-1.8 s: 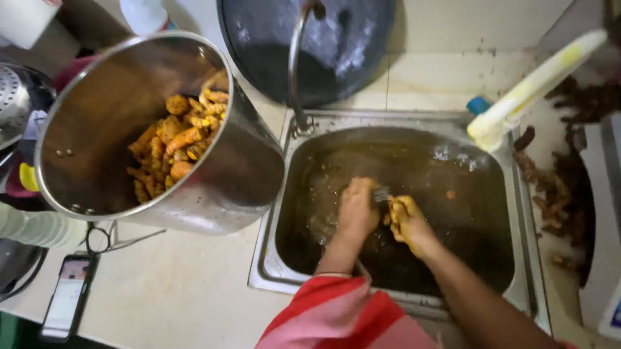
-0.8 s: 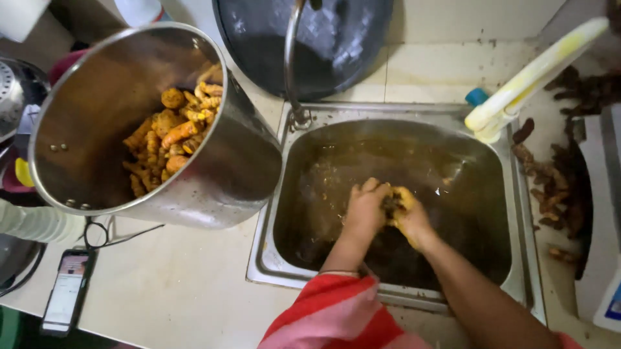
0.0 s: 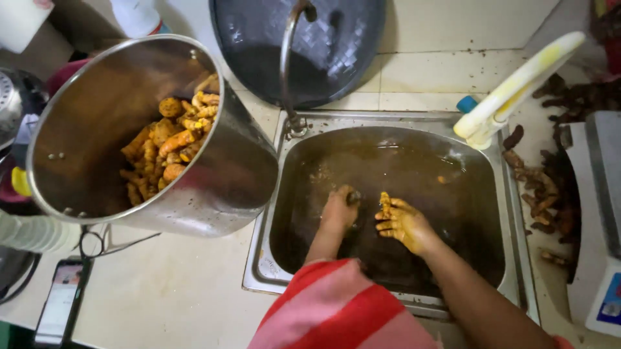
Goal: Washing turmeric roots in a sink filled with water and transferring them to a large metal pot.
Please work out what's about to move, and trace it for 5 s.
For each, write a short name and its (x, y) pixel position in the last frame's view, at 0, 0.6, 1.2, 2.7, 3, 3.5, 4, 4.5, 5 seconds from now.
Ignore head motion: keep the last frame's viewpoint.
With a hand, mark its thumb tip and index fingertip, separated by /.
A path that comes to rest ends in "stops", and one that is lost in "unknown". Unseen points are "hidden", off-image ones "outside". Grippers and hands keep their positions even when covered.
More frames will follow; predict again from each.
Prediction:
dark steel wool scrubber: (352, 198) (367, 197) (371, 193) (352, 201) (371, 201) (366, 194) (383, 196) (331, 198) (360, 199)
first handful of turmeric roots: (385, 206) (380, 214) (389, 207) (397, 217) (389, 212) (394, 208) (396, 213) (392, 200) (384, 211)
left hand: (358, 202)/(354, 192) (359, 205)/(366, 192) (373, 199)/(369, 187) (351, 211)/(352, 199) (378, 207)/(377, 196) (375, 199)/(369, 187) (379, 204)/(382, 193) (328, 203)/(328, 188) (353, 205)/(362, 193)
right hand: (392, 208)/(387, 202) (382, 209)/(377, 206) (388, 203)/(385, 199) (392, 209)/(400, 203) (392, 203)/(387, 211) (402, 198)/(398, 217) (402, 197)/(396, 215) (398, 193)/(392, 208) (383, 208)/(376, 203)

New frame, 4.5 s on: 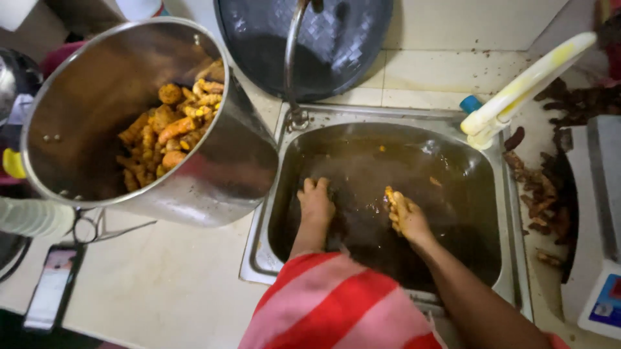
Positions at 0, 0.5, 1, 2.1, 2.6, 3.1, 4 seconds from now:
dark steel wool scrubber: (330, 195) (358, 197) (327, 213) (316, 216) (317, 214) (320, 215) (383, 199)
first handful of turmeric roots: (391, 200) (383, 210) (367, 206) hidden hidden hidden hidden
second handful of turmeric roots: hidden hidden hidden hidden (373, 242) (385, 243) (389, 221)
left hand: (327, 200)/(328, 185) (352, 202)/(361, 191) (318, 220)/(327, 207) (311, 222)/(314, 209) (313, 220)/(317, 210) (314, 220)/(318, 210) (372, 211)/(377, 190)
right hand: (397, 193)/(390, 208) (382, 207)/(375, 201) (363, 213)/(363, 198) (375, 200)/(381, 196) (362, 212)/(366, 246) (387, 200)/(363, 228) (384, 188)/(379, 196)

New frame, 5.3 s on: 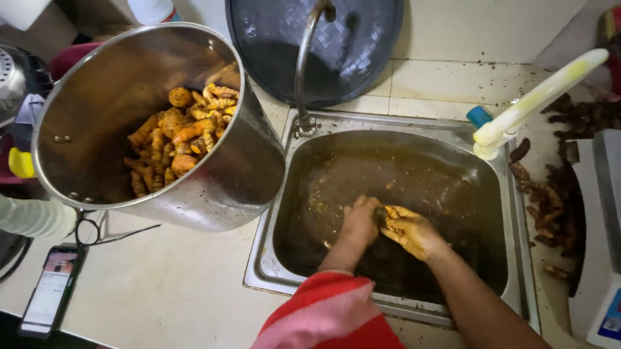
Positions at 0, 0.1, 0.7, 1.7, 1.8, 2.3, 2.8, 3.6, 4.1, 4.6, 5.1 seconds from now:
dark steel wool scrubber: (378, 216) (392, 224) (361, 204) (406, 206) (397, 202) (388, 194) (370, 188) (409, 207) (412, 218) (396, 209) (406, 207)
second handful of turmeric roots: (392, 217) (403, 223) (383, 221) hidden hidden (396, 223) (392, 218) (397, 207) (400, 200) hidden hidden
left hand: (375, 223)/(379, 206) (385, 230)/(395, 214) (359, 212)/(361, 196) (395, 211)/(390, 198) (396, 212)/(390, 199) (379, 202)/(380, 190) (370, 199)/(360, 176) (407, 218)/(394, 205) (416, 227)/(408, 212) (402, 214)/(393, 199) (403, 217)/(399, 204)
right hand: (389, 220)/(385, 207) (391, 221)/(387, 206) (390, 222)/(376, 210) (410, 190)/(397, 202) (407, 198)/(397, 212) (414, 201)/(390, 204) (394, 199)/(382, 204) (409, 204)/(396, 202) (413, 200)/(404, 198) (407, 198)/(397, 203) (392, 207)/(390, 210)

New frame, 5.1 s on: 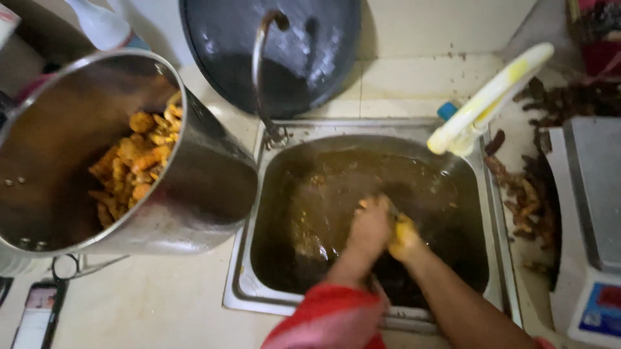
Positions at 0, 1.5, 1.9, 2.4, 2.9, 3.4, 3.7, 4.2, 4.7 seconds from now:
dark steel wool scrubber: (390, 210) (347, 196) (394, 217) (376, 213) (359, 208) (398, 227) (339, 204) (362, 213) (343, 211)
second handful of turmeric roots: hidden (379, 217) (382, 223) (384, 231) (387, 228) (387, 218) (386, 213) (389, 214) (369, 210)
left hand: (386, 221)/(383, 208) (351, 198)/(337, 189) (398, 226)/(391, 212) (335, 225)/(330, 212) (353, 221)/(355, 206) (395, 244)/(395, 222) (337, 218)/(341, 201) (356, 225)/(359, 212) (330, 221)/(329, 208)
right hand: (377, 211)/(375, 215) (387, 201)/(365, 202) (388, 207)/(373, 209) (392, 204)/(380, 218) (390, 202)/(385, 222) (391, 189)/(386, 215) (394, 199)/(382, 204) (377, 224)/(377, 209) (366, 219)/(372, 187)

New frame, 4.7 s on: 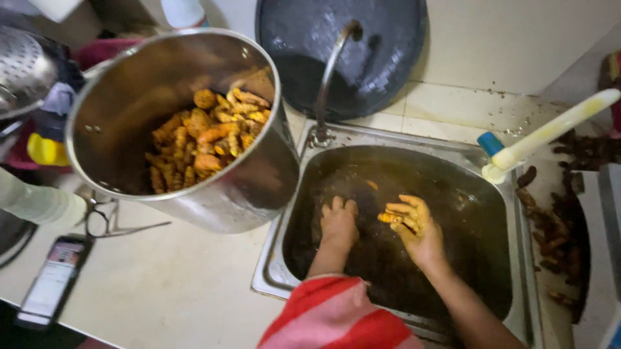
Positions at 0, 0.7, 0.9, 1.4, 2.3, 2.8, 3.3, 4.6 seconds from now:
dark steel wool scrubber: (364, 217) (339, 211) (332, 209) (336, 212) (374, 220) (397, 225) (362, 223) (376, 206)
third handful of turmeric roots: hidden hidden hidden hidden (391, 248) (401, 243) (409, 236) (408, 227)
left hand: (351, 226)/(351, 213) (345, 226)/(348, 208) (331, 218)/(330, 205) (335, 222)/(335, 208) (340, 231)/(341, 219) (395, 229)/(402, 216) (362, 232)/(362, 217) (374, 218)/(375, 200)
right hand: (391, 227)/(402, 197) (308, 83)/(306, 76) (382, 160)/(371, 155) (366, 238)/(369, 244) (383, 257)/(399, 235) (394, 232)/(393, 221) (427, 214)/(403, 220) (418, 210)/(403, 221)

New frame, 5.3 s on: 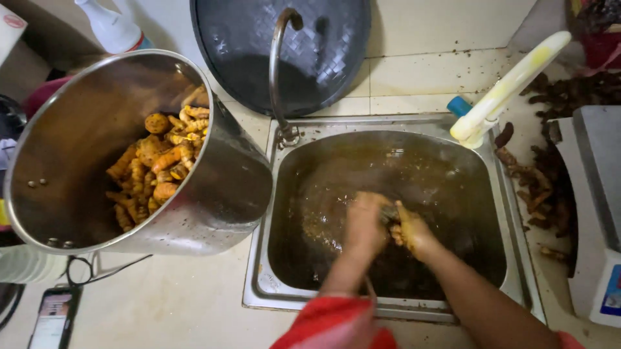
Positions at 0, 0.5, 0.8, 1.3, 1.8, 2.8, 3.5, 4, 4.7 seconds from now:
dark steel wool scrubber: (388, 211) (350, 205) (356, 208) (365, 215) (358, 214) (392, 223) (394, 228) (373, 214) hidden
third handful of turmeric roots: (398, 230) (404, 212) (398, 215) (387, 220) (402, 223) (400, 237) (401, 234) (397, 218) hidden
left hand: (375, 224)/(388, 205) (344, 221)/(345, 200) (363, 228)/(364, 214) (364, 223)/(369, 203) (363, 217)/(362, 210) (379, 226)/(387, 213) (391, 232)/(395, 220) (368, 230)/(373, 214) (351, 230)/(345, 229)
right hand: (397, 201)/(391, 220) (392, 211)/(400, 207) (385, 219)/(387, 211) (387, 204)/(383, 202) (403, 201)/(398, 208) (392, 208)/(395, 223) (395, 208)/(390, 226) (402, 200)/(389, 208) (381, 223)/(386, 236)

